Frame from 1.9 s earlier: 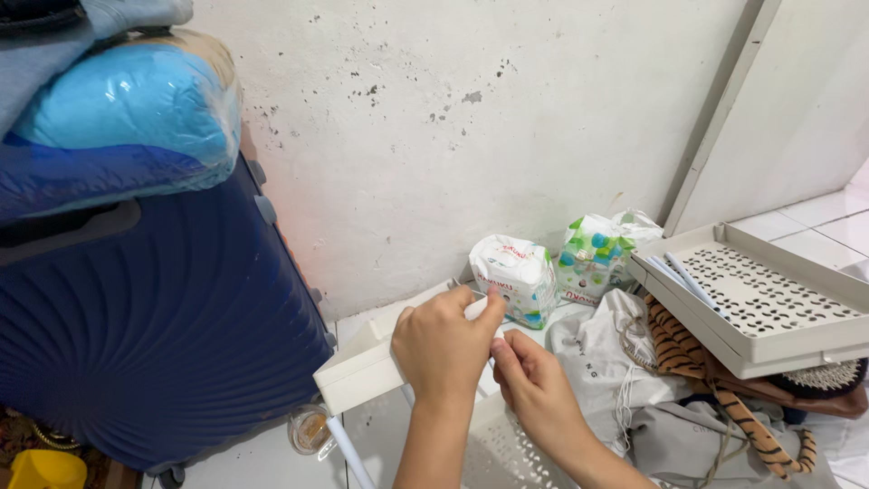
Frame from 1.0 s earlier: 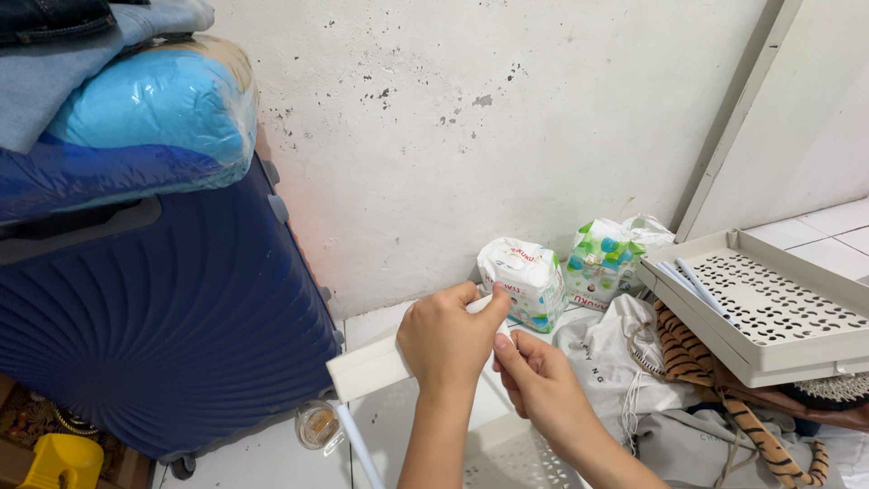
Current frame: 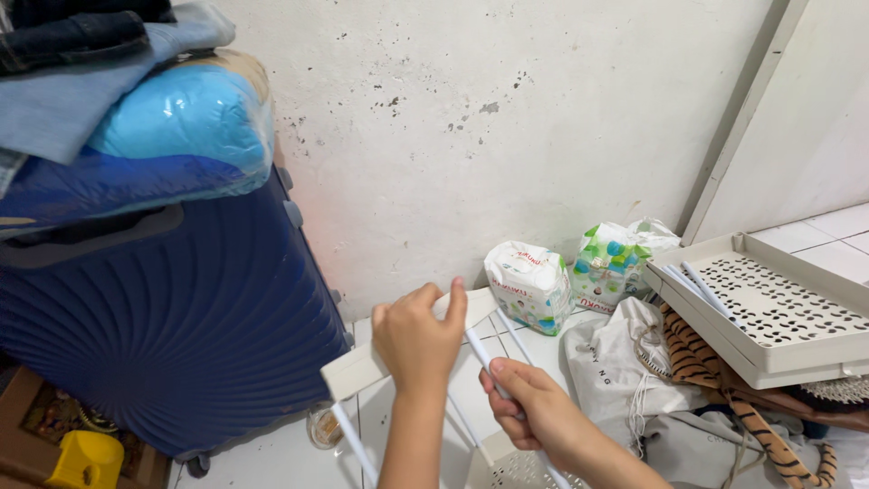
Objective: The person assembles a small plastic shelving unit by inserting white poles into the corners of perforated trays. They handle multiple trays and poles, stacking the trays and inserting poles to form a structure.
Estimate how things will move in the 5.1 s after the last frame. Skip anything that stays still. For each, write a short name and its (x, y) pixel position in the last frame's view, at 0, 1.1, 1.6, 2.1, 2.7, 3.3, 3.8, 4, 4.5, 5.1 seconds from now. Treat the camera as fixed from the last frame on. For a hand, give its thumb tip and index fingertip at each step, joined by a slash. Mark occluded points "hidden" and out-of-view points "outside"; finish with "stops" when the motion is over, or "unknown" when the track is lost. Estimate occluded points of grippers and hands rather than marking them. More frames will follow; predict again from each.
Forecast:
beige perforated tray: (407, 345) (532, 394) (536, 393) (530, 356) (505, 327) (512, 328) (523, 349) (530, 345) (539, 298) (492, 313)
beige perforated tray with wheels: (523, 469) hidden hidden hidden (531, 466) (561, 465) (572, 454) (576, 450) (585, 441) (571, 447)
white pole: (354, 443) (454, 451) (456, 451) (442, 412) hidden hidden hidden hidden (589, 355) (604, 350)
white pole: (513, 405) (588, 427) (587, 424) (556, 423) (417, 423) (417, 401) (432, 434) (441, 427) hidden hidden
white pole: (515, 340) (651, 443) (662, 451) (668, 421) (625, 398) (579, 416) (582, 408) (587, 408) (500, 402) hidden
white pole: (462, 421) hidden hidden hidden (579, 373) (642, 375) (675, 414) (681, 415) (646, 385) (608, 405)
left hand: (459, 280)/(442, 310) (548, 335)/(543, 339) (550, 336)/(545, 341) (532, 304)/(523, 315) (420, 315)/(417, 327) (569, 282)/(559, 300) (564, 293)/(553, 313) (569, 293)/(554, 319) (526, 280)/(508, 300) (486, 246)/(475, 277)
right hand: (498, 364)/(492, 392) (563, 381)/(562, 411) (564, 383)/(564, 412) (535, 362)/(527, 392) (616, 372)/(604, 389) (560, 356)/(554, 370) (565, 358)/(566, 396) (566, 362)/(553, 383) (621, 341)/(608, 353) (592, 354)/(585, 384)

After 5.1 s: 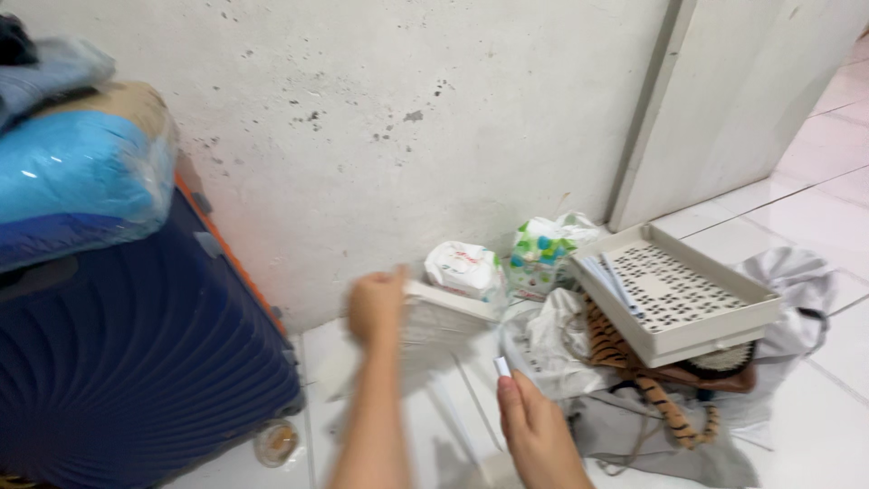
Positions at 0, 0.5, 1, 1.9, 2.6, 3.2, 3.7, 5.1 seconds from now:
beige perforated tray: (414, 333) (426, 314) (442, 346) (462, 338) (422, 340) (426, 341) (446, 358) (428, 315)
beige perforated tray with wheels: (491, 454) (474, 464) (456, 462) (473, 466) (502, 460) (510, 477) hidden hidden
white pole: (517, 360) (527, 355) (546, 425) (566, 424) (536, 420) (531, 415) (540, 416) (514, 411)
white pole: hidden (457, 377) (512, 390) hidden hidden hidden hidden hidden
white pole: (519, 414) (471, 438) (356, 431) (455, 442) (383, 445) (385, 424) (415, 430) (435, 443)
left hand: (404, 267)/(396, 298) (428, 277)/(401, 308) (374, 332)/(353, 353) (457, 313)/(445, 339) (509, 303)/(493, 319) (509, 289)/(496, 306) (513, 306)/(495, 329) (426, 245)/(413, 269)
right hand: (504, 368)/(500, 396) (502, 383)/(479, 381) (533, 359)/(530, 379) (538, 359)/(532, 354) (508, 364)/(494, 379) (509, 350)/(499, 371) (512, 347)/(509, 378) (500, 342)/(497, 369)

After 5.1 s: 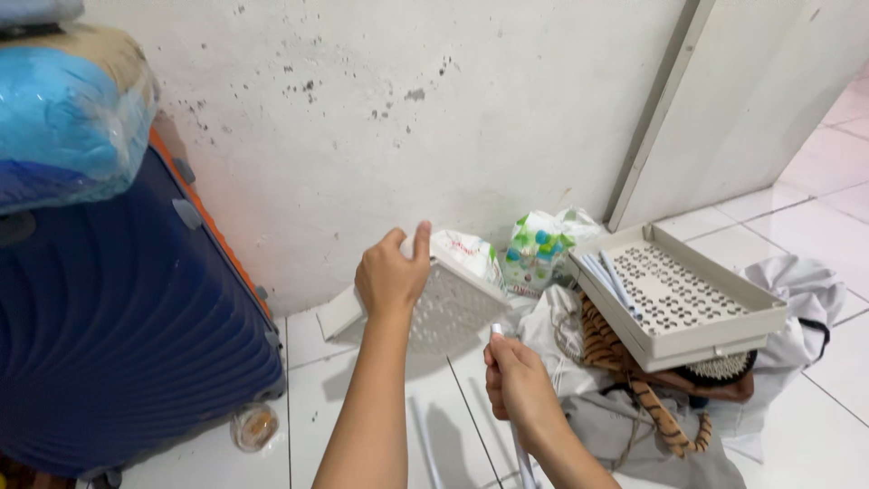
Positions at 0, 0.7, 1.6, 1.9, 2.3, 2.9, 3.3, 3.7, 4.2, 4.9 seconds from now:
beige perforated tray: (424, 306) (305, 284) (327, 412) stops
beige perforated tray with wheels: hidden (464, 392) (434, 420) (441, 422) (426, 427) (434, 418) (439, 396) stops
white pole: (515, 414) (507, 435) outside outside (504, 467) (521, 445) (527, 402) stops
white pole: hidden (493, 276) (463, 305) (459, 309) (435, 310) (433, 299) (423, 288) stops
white pole: hidden (413, 291) (380, 316) (377, 323) (356, 331) stops
white pole: (428, 448) (361, 456) (332, 464) (340, 468) (362, 482) (396, 484) (384, 465) stops
clear bottle with gold pump: (254, 427) (254, 427) (254, 427) (254, 427) (254, 427) (254, 427) (254, 427) (246, 419) (224, 455) (323, 393)
left hand: (425, 229)/(409, 255) (299, 267)/(281, 288) (355, 488)/(350, 473) (370, 483)/(373, 462) (406, 474)/(407, 457) (403, 478)/(415, 465) (329, 453)/(330, 428) (265, 449)/(264, 410) (265, 473)/(248, 461) (354, 412)/(335, 381)
right hand: (499, 337)/(495, 366) (482, 415)/(492, 431) outside outside (501, 462)/(513, 473) (510, 464)/(508, 463) (528, 469)/(529, 462) outside (425, 484)/(421, 476) (381, 433)/(387, 386)

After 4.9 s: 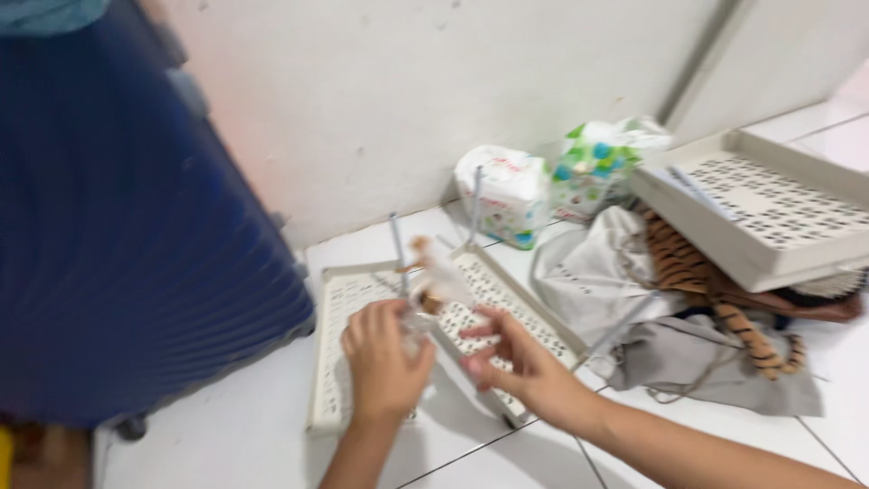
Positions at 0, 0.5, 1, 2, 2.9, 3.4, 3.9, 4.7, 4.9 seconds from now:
beige perforated tray with wheels: (505, 326) (505, 326) (470, 337) (465, 339) (478, 334) (478, 334) (493, 379) (453, 415) (452, 406)
white pole: (614, 330) (614, 330) (549, 391) (552, 402) (564, 394) (526, 318) (503, 356) (469, 381) (469, 381)
white pole: (475, 205) (475, 205) (493, 208) (496, 216) (510, 216) (510, 216) (575, 264) (573, 350) (573, 347)
white pole: (399, 251) (399, 251) (403, 222) (406, 224) (422, 224) (422, 224) (481, 245) (514, 267) (514, 267)
white pole: (492, 401) (576, 383) (421, 407) (419, 413) (428, 414) (428, 414) (402, 444) (315, 424) (315, 424)
clear bottle with gold pump: (421, 312) (677, 211) (549, 259) (541, 236) stops
left hand: (427, 344)/(402, 308) (601, 396)/(587, 364) (417, 412)/(424, 396) (528, 426)/(509, 377) (528, 418)/(518, 369) (533, 427)/(520, 378) outside/(523, 441) (539, 401)/(540, 371) (537, 402)/(540, 382)
right hand: (476, 366)/(471, 312) (721, 204)/(707, 208) (557, 255)/(555, 253) (534, 399)/(532, 404) (548, 393)/(551, 384) (518, 328)/(517, 310) (560, 342)/(580, 317) (541, 355)/(553, 356) (537, 338)/(560, 370)

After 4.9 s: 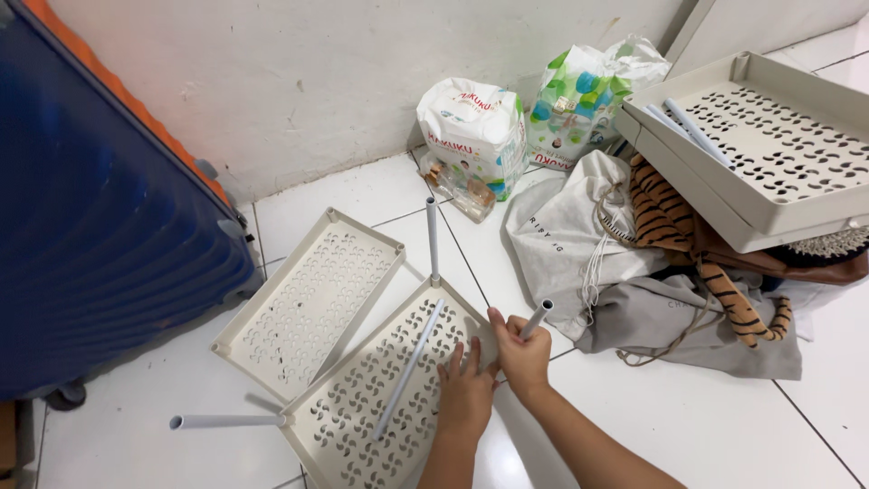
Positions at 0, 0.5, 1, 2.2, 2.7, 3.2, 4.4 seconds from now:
beige perforated tray with wheels: (394, 394) (402, 389) (406, 385) (438, 420) (444, 406) (445, 399) (454, 388)
white pole: (530, 327) (539, 321) (570, 282) (462, 400) stops
white pole: (432, 239) (432, 239) (432, 239) (550, 309) (562, 304) (569, 291) (614, 246)
left hand: (496, 383)/(501, 360) (502, 375)/(512, 352) (502, 369)/(516, 347) (497, 441)/(489, 359) (497, 441)/(496, 358) (506, 427)/(501, 347) (510, 422)/(505, 342)
right hand: (495, 314)/(519, 350) (523, 323)/(525, 324) (515, 282)/(545, 316) (509, 316)/(523, 319) (514, 308)/(547, 329) (518, 298)/(542, 302) (542, 259)/(560, 285)

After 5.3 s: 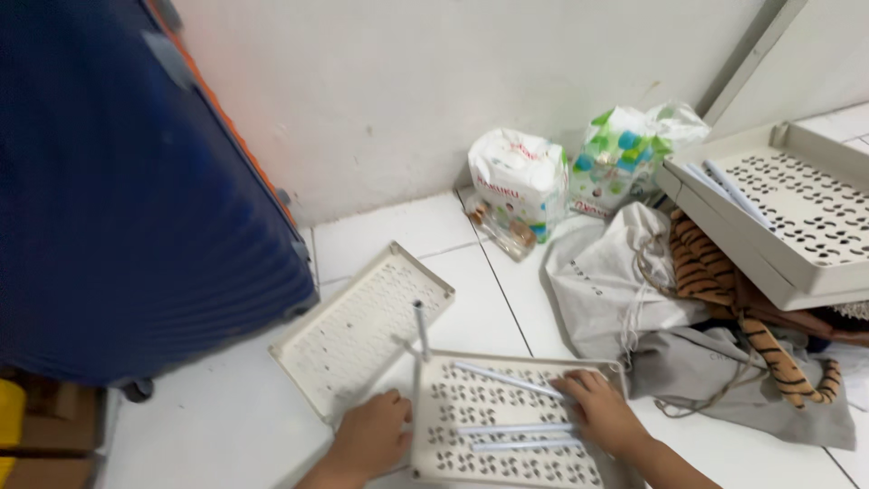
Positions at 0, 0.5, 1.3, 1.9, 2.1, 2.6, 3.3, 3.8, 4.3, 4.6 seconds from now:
beige perforated tray with wheels: (516, 421) (535, 427) (544, 426) (547, 434) (545, 432) (543, 427) (528, 414) (511, 418) (526, 409) (524, 405)
white pole: (516, 429) (484, 457) (484, 457) (484, 457) (484, 457) (484, 457) (484, 457) (484, 457) (512, 418) (513, 414)
white pole: (527, 444) (504, 439) (504, 439) (504, 439) (504, 439) (504, 439) (504, 439) (504, 439) (507, 434) (507, 429)
white pole: (509, 380) (479, 402) (479, 402) (479, 402) (479, 402) (479, 402) (479, 402) (479, 402) (505, 406) (508, 399)
white pole: (422, 330) (430, 325) (439, 336) (437, 336) (440, 336) (447, 329) (491, 351) (502, 394) (515, 400) (519, 395)
left hand: (406, 432)/(404, 416) (450, 378)/(422, 345) (449, 376)/(444, 363) (445, 382)/(443, 362) (445, 380)/(439, 356) (445, 376)/(445, 358) (435, 363)/(435, 341) (418, 422)/(395, 387) (429, 409)/(420, 380) (426, 414)/(422, 382)
right hand: (577, 412)/(548, 377) (421, 339)/(427, 331) (430, 331)/(433, 336) (408, 335)/(445, 351) (417, 330)/(448, 352) (426, 323)/(456, 345) (489, 358)/(475, 344) (554, 435)/(530, 392) (550, 465)/(553, 414) (559, 452)/(560, 412)

